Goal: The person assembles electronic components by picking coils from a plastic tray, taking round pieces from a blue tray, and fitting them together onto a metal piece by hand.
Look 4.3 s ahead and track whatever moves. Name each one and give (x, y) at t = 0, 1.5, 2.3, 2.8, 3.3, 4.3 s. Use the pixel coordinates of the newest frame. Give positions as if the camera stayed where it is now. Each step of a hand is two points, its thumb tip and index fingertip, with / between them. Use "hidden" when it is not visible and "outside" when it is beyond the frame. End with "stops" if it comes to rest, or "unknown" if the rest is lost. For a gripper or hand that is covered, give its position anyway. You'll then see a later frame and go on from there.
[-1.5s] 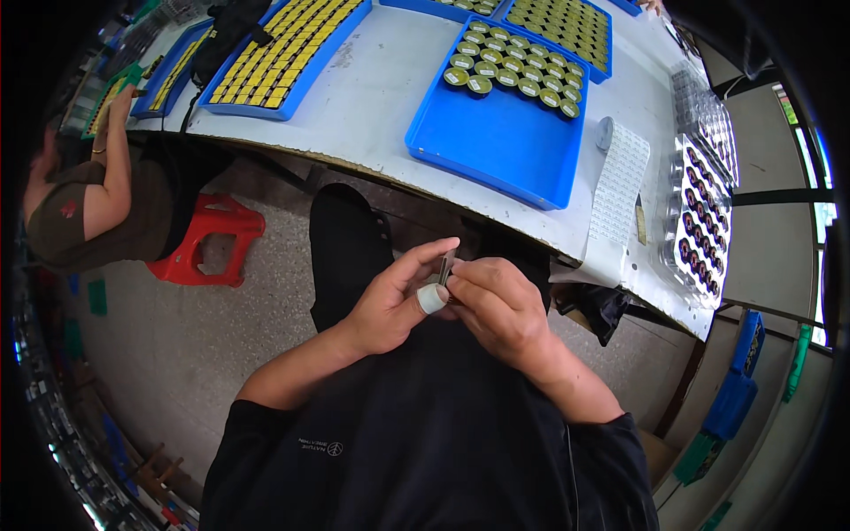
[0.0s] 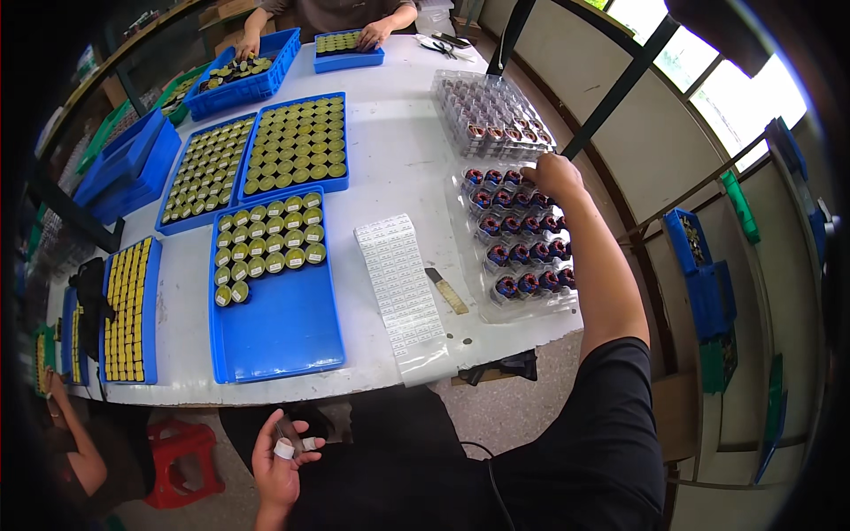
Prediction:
flat metal piece: (288, 433) (266, 451) (292, 445) (308, 446) (284, 440) (287, 432)
round coil component with yellow cap: (315, 252) (300, 305) (305, 443) (321, 452) (396, 347) (546, 179)
left hand: (284, 438)/(279, 410) (256, 457)/(257, 423) (291, 454)/(278, 416) (312, 465)/(298, 425) (279, 448)/(272, 413) (283, 434)/(276, 407)
right hand: (531, 174)/(544, 176) (307, 323)/(289, 300) (316, 453)/(292, 436) (330, 466)/(309, 453) (394, 362)/(389, 341) (548, 176)/(553, 177)

